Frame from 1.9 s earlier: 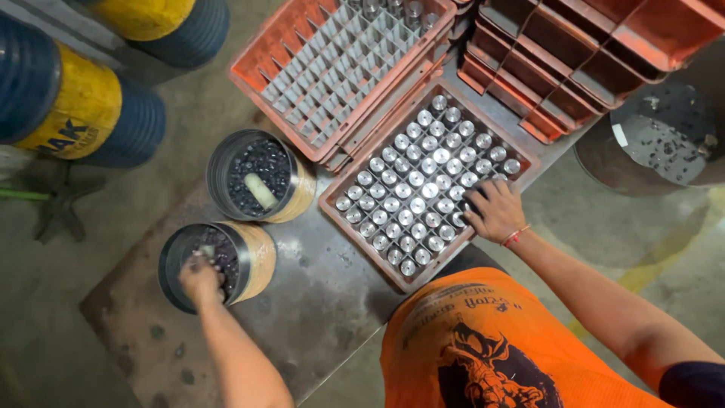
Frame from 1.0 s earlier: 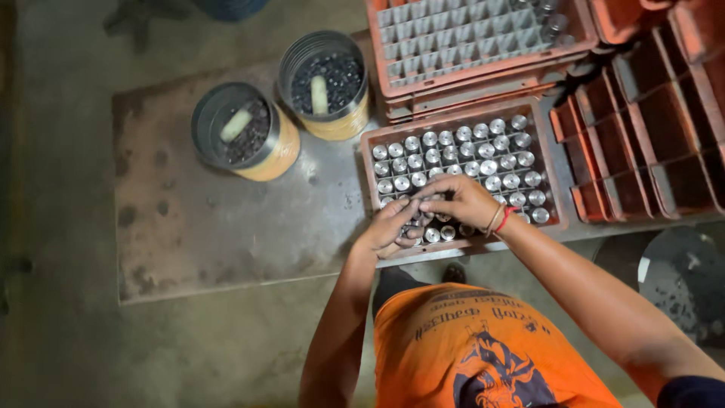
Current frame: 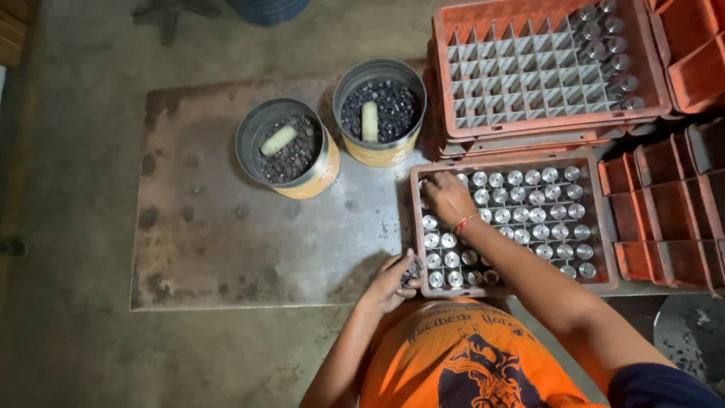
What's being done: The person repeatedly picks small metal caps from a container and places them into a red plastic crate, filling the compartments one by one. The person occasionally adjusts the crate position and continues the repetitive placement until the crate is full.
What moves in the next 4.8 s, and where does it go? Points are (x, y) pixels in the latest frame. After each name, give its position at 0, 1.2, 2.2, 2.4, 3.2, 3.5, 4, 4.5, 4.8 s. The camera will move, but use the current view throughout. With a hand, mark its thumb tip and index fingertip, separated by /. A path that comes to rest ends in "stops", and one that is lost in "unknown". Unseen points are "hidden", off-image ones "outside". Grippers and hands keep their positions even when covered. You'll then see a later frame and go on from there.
handful of small dark metal caps: (410, 273) (423, 262) (420, 279) (417, 274) (430, 287) (421, 289) (429, 290) (427, 289) (407, 293)
left hand: (410, 251)/(419, 265) (433, 242)/(436, 256) (429, 285)/(433, 285) (420, 256)/(426, 256) (445, 272)/(447, 285) (428, 272)/(436, 288) (435, 272)/(445, 277) (430, 281)/(436, 286) (415, 284)/(422, 285)
right hand: (427, 195)/(425, 186) (433, 257)/(429, 244) (440, 200)/(448, 186) (427, 264)/(427, 251) (456, 186)/(458, 180) (469, 211)/(460, 192) (436, 277)/(434, 270) (488, 178)/(488, 173) (486, 191)/(479, 184)

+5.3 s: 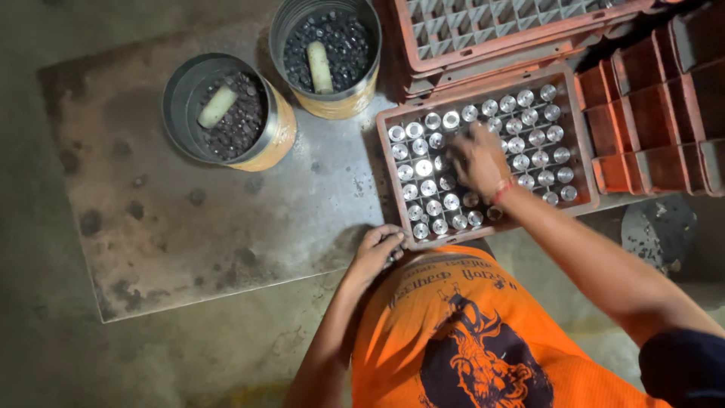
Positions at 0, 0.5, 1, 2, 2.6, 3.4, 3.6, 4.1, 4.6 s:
handful of small dark metal caps: (394, 253) (401, 263) (401, 263) (398, 250) (406, 256) (401, 228) (403, 226) (401, 233) (408, 229)
left hand: (401, 236)/(404, 236) (408, 246)/(412, 247) (406, 250)/(409, 252) (403, 232)/(407, 225) (411, 243)/(417, 250) (406, 212)/(401, 212) (404, 205)/(404, 209) (398, 222)/(408, 224) (410, 209)/(417, 218)
right hand: (459, 160)/(455, 146) (437, 221)/(435, 220) (427, 187)/(428, 182) (403, 224)/(399, 217) (420, 146)/(423, 140) (405, 217)/(407, 211) (416, 208)/(414, 206) (443, 155)/(438, 138) (435, 165)/(435, 151)

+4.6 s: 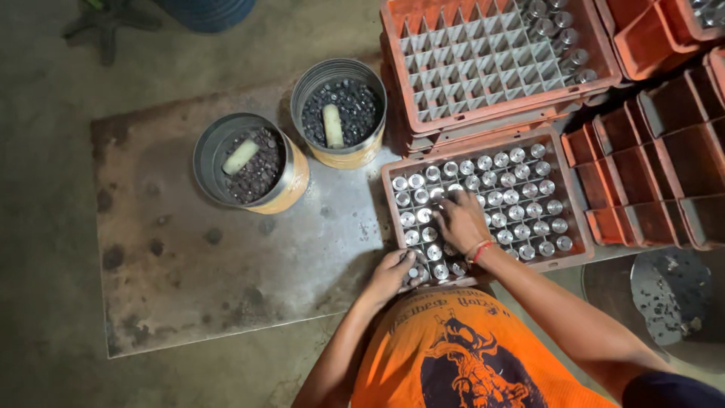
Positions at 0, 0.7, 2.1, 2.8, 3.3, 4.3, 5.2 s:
handful of small dark metal caps: (411, 274) (427, 283) (425, 265) (435, 272) (443, 269) (428, 269) (428, 271)
left hand: (413, 254)/(420, 263) (433, 263)/(443, 273) (421, 240)/(430, 244) (435, 247)/(443, 261) (453, 259)/(452, 267) (434, 247)/(437, 255) (433, 251)/(436, 266)
right hand: (437, 212)/(438, 199) (452, 220)/(453, 218) (439, 260)/(439, 244) (455, 175)/(456, 167) (442, 248)/(443, 244) (468, 201)/(456, 188) (473, 172)/(476, 162)

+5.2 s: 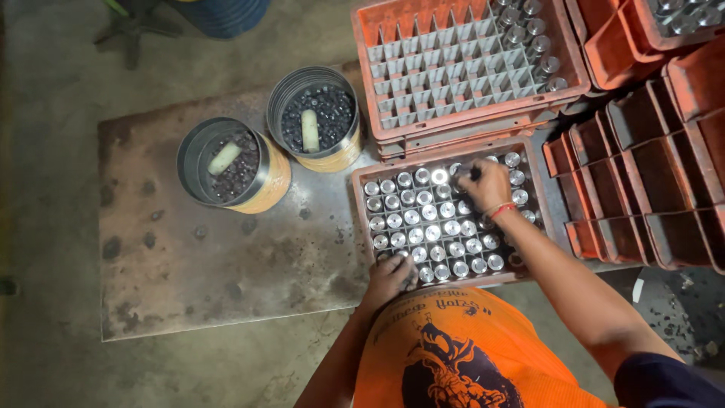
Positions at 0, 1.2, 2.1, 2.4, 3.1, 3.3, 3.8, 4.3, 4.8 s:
handful of small dark metal caps: (407, 277) (409, 275) (405, 274) (406, 249) (416, 250) (409, 255) (407, 260) (402, 248) (411, 250)
left hand: (413, 257)/(415, 271) (408, 255)/(416, 274) (409, 255)/(414, 268) (410, 225)/(415, 235) (420, 231)/(425, 238) (411, 234)/(415, 244) (412, 248)/(418, 246) (411, 233)/(415, 233) (416, 238)/(419, 240)
right hand: (459, 179)/(463, 169) (427, 237)/(425, 238) (473, 178)/(477, 175) (478, 171)/(477, 166) (426, 247)/(426, 237) (434, 226)/(437, 223) (463, 196)/(459, 180) (450, 206)/(454, 190) (441, 228)/(440, 221)

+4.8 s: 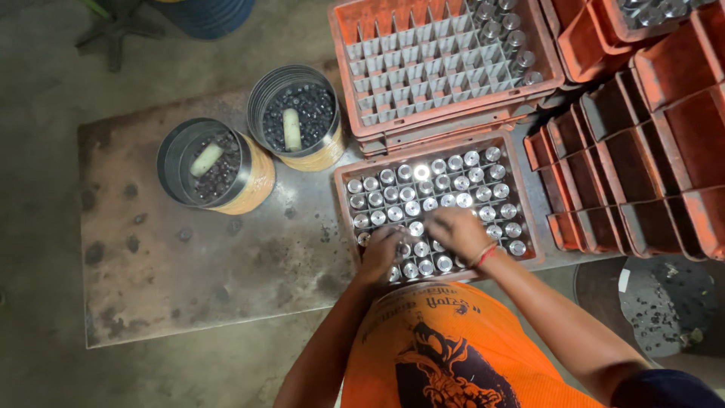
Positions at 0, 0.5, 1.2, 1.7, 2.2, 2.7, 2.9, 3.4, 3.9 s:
handful of small dark metal caps: (399, 247) (400, 253) (414, 250) (407, 252) (396, 256) (411, 248) (416, 253) (399, 256) (406, 251)
left hand: (403, 235)/(406, 236) (401, 231)/(404, 242) (413, 217)/(425, 234) (411, 233)/(414, 241) (398, 234)/(402, 247) (418, 227)/(424, 239) (426, 233)/(430, 248) (403, 244)/(408, 243) (416, 241)/(416, 232)
right hand: (427, 224)/(425, 217) (461, 183)/(467, 183) (419, 237)/(417, 218) (457, 178)/(461, 170) (482, 163)/(477, 155) (446, 208)/(449, 190) (422, 247)/(419, 233) (478, 171)/(492, 165) (487, 214)/(483, 180)

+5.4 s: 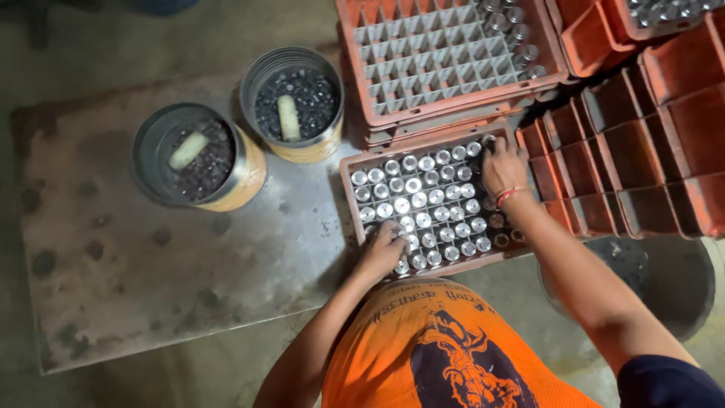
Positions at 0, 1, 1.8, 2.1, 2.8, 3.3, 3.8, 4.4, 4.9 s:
handful of small dark metal caps: (399, 248) (371, 285) (398, 288) (375, 277) (391, 262) (396, 281) (388, 281) (400, 261) (400, 267)
left hand: (407, 236)/(406, 228) (370, 271)/(377, 269) (408, 269)/(398, 238) (374, 260)/(379, 262) (396, 250)/(386, 242) (398, 265)/(402, 263) (387, 267)/(394, 270) (402, 243)/(403, 245) (405, 246)/(408, 249)
right hand: (485, 152)/(492, 148) (381, 226)/(376, 209) (404, 285)/(398, 270) (389, 207)/(390, 201) (393, 247)/(398, 256) (392, 199)/(395, 195) (399, 216)/(398, 210) (410, 218)/(413, 211) (424, 214)/(415, 190)

